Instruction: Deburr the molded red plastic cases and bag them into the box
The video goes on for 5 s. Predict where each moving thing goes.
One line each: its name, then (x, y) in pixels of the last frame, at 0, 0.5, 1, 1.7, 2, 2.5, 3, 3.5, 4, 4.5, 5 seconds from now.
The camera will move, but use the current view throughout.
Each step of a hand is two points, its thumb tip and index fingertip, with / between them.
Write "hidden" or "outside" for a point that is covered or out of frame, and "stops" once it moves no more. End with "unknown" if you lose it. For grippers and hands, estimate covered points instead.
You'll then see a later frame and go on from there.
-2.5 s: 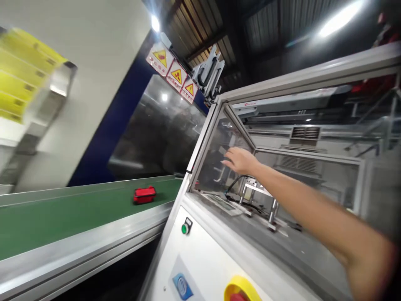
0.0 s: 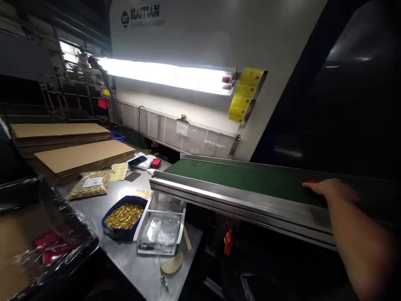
beige half-round pad: (172, 264) (172, 264) (172, 264) outside outside outside outside (184, 269) (175, 266) stops

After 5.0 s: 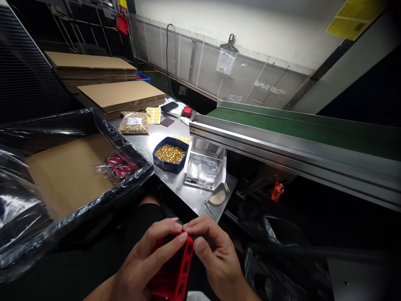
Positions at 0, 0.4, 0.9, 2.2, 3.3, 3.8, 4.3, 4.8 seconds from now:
red and black plastic case: (175, 269) (176, 255) (175, 250) (161, 249) (161, 267) (163, 277) (165, 278) (166, 280)
small metal clippers: (208, 207) (208, 207) (208, 207) (205, 208) (163, 248) (165, 247) (167, 246) (169, 248)
left hand: (185, 290)/(184, 238) (146, 294)/(170, 219) (157, 211)/(168, 218) (141, 211)/(165, 208) (148, 215)/(173, 219) (156, 218)/(179, 227) (161, 216)/(183, 226) (165, 219)/(186, 230)
right hand: (198, 244)/(189, 237) (174, 299)/(194, 218) (169, 276)/(195, 219) (203, 213)/(206, 212) (166, 251)/(162, 257) (169, 253)/(160, 249) (173, 255)/(163, 250) (174, 256)/(164, 251)

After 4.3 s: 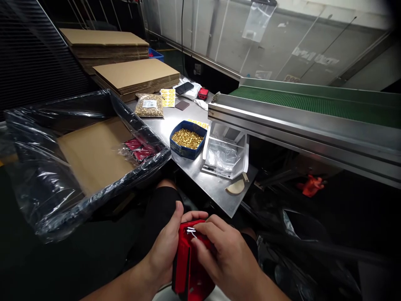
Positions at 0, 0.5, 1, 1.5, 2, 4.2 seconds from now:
red and black plastic case: (191, 261) (192, 263) (194, 263) (192, 267) (194, 270) (224, 258)
small metal clippers: (193, 232) (195, 235) (199, 233) (193, 237) (197, 240) (236, 220)
left hand: (184, 201)/(205, 212) (188, 204)/(209, 217) (188, 205)/(208, 220) (188, 207)/(209, 221) (190, 208)/(210, 217) (231, 243)/(219, 249)
right hand: (199, 242)/(189, 235) (201, 243)/(190, 237) (205, 244)/(197, 233) (201, 246)/(194, 234) (204, 246)/(194, 232) (245, 218)/(233, 221)

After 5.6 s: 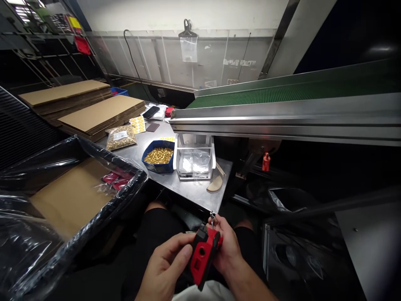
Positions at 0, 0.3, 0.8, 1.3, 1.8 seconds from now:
red and black plastic case: (204, 254) (202, 255) (203, 250) (194, 273) (166, 251)
small metal clippers: (212, 220) (218, 215) (223, 214) (205, 238) (202, 201)
left hand: (193, 247)/(197, 240) (191, 241)/(186, 259) (200, 267)/(192, 248) (203, 273)/(209, 240) (147, 234)/(182, 223)
right hand: (215, 213)/(212, 222) (222, 208)/(216, 218) (228, 211)/(220, 225) (213, 236)/(202, 237) (203, 202)/(204, 198)

